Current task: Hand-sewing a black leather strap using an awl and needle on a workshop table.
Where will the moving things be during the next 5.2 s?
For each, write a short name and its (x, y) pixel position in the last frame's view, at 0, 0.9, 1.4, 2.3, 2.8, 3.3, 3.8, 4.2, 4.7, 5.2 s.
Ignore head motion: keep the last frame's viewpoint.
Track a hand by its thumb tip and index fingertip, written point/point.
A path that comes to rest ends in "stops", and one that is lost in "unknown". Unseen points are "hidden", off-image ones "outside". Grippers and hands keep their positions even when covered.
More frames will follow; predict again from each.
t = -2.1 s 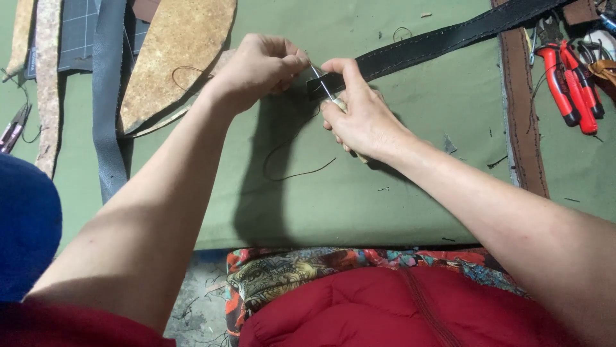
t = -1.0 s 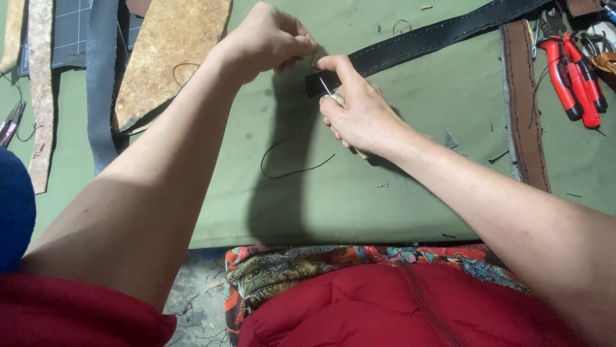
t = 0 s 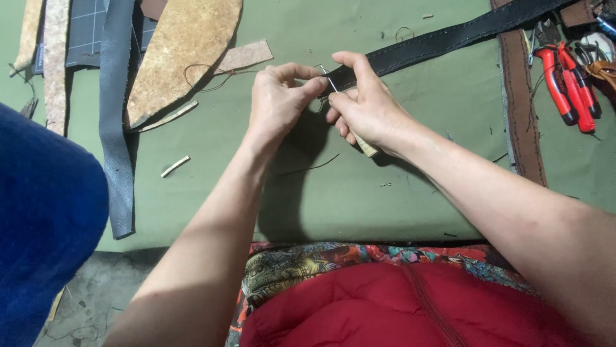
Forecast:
black leather strap: (435, 43) (452, 38) (438, 43) stops
dark sewing thread with needle: (308, 169) (323, 162) (277, 146) (300, 169) (307, 168) (280, 146) stops
left hand: (326, 81)/(322, 81) (314, 79)/(315, 75) (301, 68)/(303, 67) (311, 83)/(309, 85) (315, 89)/(312, 90) (314, 73)/(320, 77) (309, 71)/(303, 80) (304, 76)/(301, 90) (310, 85)/(308, 87) (309, 67)/(306, 92)
right hand: (340, 99)/(335, 57) (336, 99)/(332, 76) (346, 113)/(327, 60) (339, 116)/(320, 61) (338, 117)/(322, 80) (344, 117)/(329, 74) (342, 118)/(327, 79) (339, 119)/(326, 80) (336, 116)/(324, 73) (337, 115)/(323, 83)

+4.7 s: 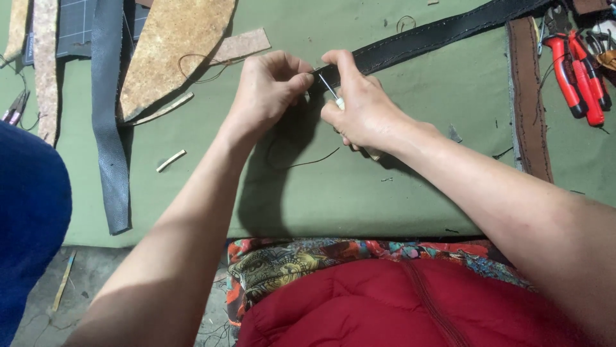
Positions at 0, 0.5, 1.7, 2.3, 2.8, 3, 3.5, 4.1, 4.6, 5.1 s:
left hand: (310, 76)/(308, 79) (309, 57)/(306, 83) (306, 64)/(295, 63) (312, 76)/(301, 69) (319, 68)/(314, 54) (318, 65)/(309, 53) (292, 68)/(291, 69) (300, 66)/(301, 63) (300, 73)/(300, 78) (298, 75)/(292, 67)
right hand: (336, 109)/(324, 64) (338, 109)/(323, 74) (339, 111)/(326, 75) (341, 112)/(326, 78) (339, 112)/(327, 78) (339, 112)/(327, 75) (340, 112)/(326, 73) (327, 104)/(332, 64) (330, 105)/(326, 83) (331, 104)/(327, 79)

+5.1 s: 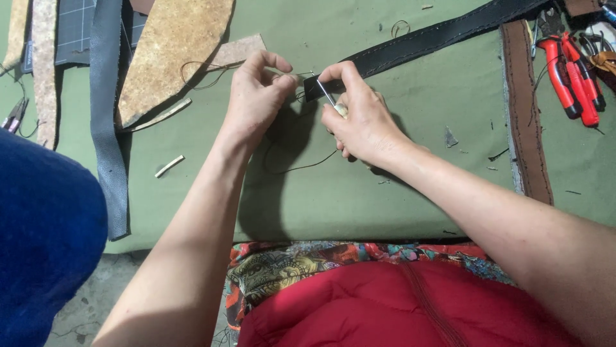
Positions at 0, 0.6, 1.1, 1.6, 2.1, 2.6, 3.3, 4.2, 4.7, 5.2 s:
black leather strap: (433, 38) (434, 36) (436, 36) (438, 40) (434, 44) (412, 44) (408, 47) (411, 45) (419, 42) (426, 38)
wooden-handled awl: (341, 111) (344, 110) (344, 126) (346, 124) (385, 87) (424, 109) hidden hidden (494, 148) (494, 148)
dark sewing thread with needle: (271, 145) (297, 169) (310, 164) (300, 166) (294, 171) (270, 175) (269, 176) (270, 175) (276, 174) (286, 170)
left hand: (294, 80)/(288, 72) (314, 79)/(307, 81) (305, 78)/(304, 74) (310, 75)/(309, 70) (297, 77)/(304, 81) (289, 68)/(292, 80) (292, 73)/(294, 81) (292, 73)/(296, 77) (295, 71)/(301, 72) (307, 71)/(303, 71)
right hand: (327, 109)/(322, 84) (332, 106)/(317, 79) (328, 100)/(322, 75) (335, 103)/(329, 64) (373, 82)/(373, 44) (414, 93)/(423, 54) (303, 68)/(312, 67) (296, 79)/(303, 63) (309, 70)/(311, 73) (315, 67)/(316, 83)

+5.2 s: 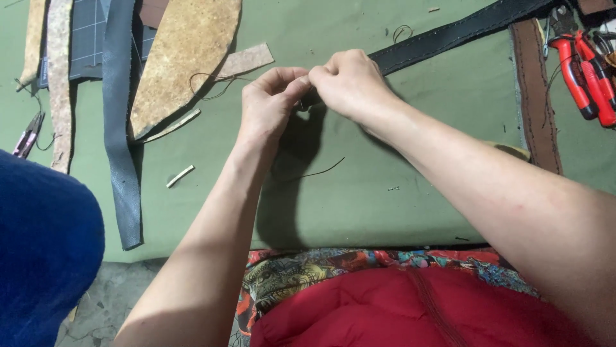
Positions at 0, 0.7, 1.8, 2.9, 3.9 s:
dark sewing thread with needle: (294, 177) (288, 180) (318, 172) (297, 178) (311, 175)
left hand: (313, 78)/(309, 79) (296, 89)/(296, 78) (320, 90)/(310, 79) (295, 84)/(298, 92) (307, 85)/(310, 87)
right hand: (321, 74)/(323, 90) (324, 77)/(323, 83) (322, 83)/(322, 84) (315, 79)/(321, 82) (315, 78)/(317, 78)

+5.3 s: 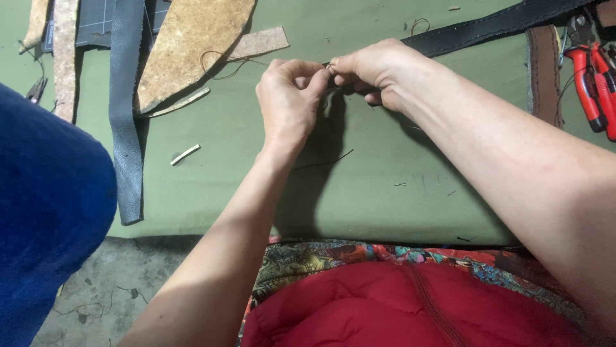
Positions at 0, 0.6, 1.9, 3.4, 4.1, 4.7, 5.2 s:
dark sewing thread with needle: (313, 165) (307, 166) (285, 145) (276, 108) (317, 130) (309, 135) (311, 137)
left hand: (324, 72)/(324, 73) (332, 72)/(323, 73) (305, 70)/(303, 81) (220, 158)/(216, 164) (267, 107)/(266, 127) (331, 53)/(342, 57) (315, 49)/(316, 56)
right hand: (330, 64)/(334, 69) (329, 67)/(334, 71) (336, 54)/(347, 65) (360, 50)/(357, 53) (363, 48)/(360, 48) (359, 48)/(357, 48) (362, 51)/(359, 53)

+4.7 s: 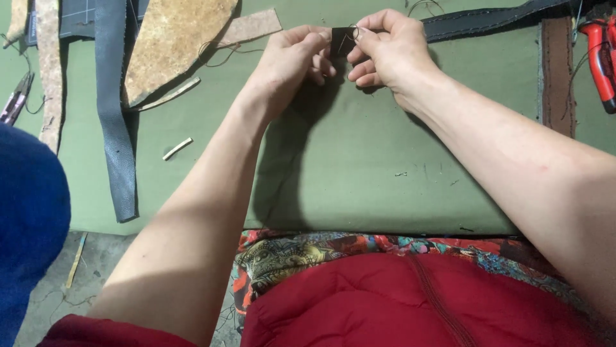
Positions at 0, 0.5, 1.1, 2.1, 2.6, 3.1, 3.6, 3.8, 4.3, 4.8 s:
dark sewing thread with needle: (306, 125) (309, 127) (310, 132) (298, 133) (290, 140) (291, 141) (298, 137) (298, 135) (304, 132) (305, 125)
left hand: (327, 36)/(339, 41) (310, 33)/(312, 40) (336, 16)/(340, 16) (332, 50)/(322, 40) (325, 42)/(325, 43) (333, 39)/(336, 37) (332, 31)/(325, 57) (331, 42)/(324, 55) (328, 36)/(324, 49) (327, 31)/(313, 47)
right hand: (357, 30)/(355, 30) (360, 33)/(357, 35) (358, 36)/(355, 35) (351, 35)/(354, 39) (347, 38)/(348, 43) (344, 39)/(350, 42) (349, 39)/(354, 42) (351, 38)/(356, 41) (355, 37)/(358, 39) (351, 42)/(350, 39)

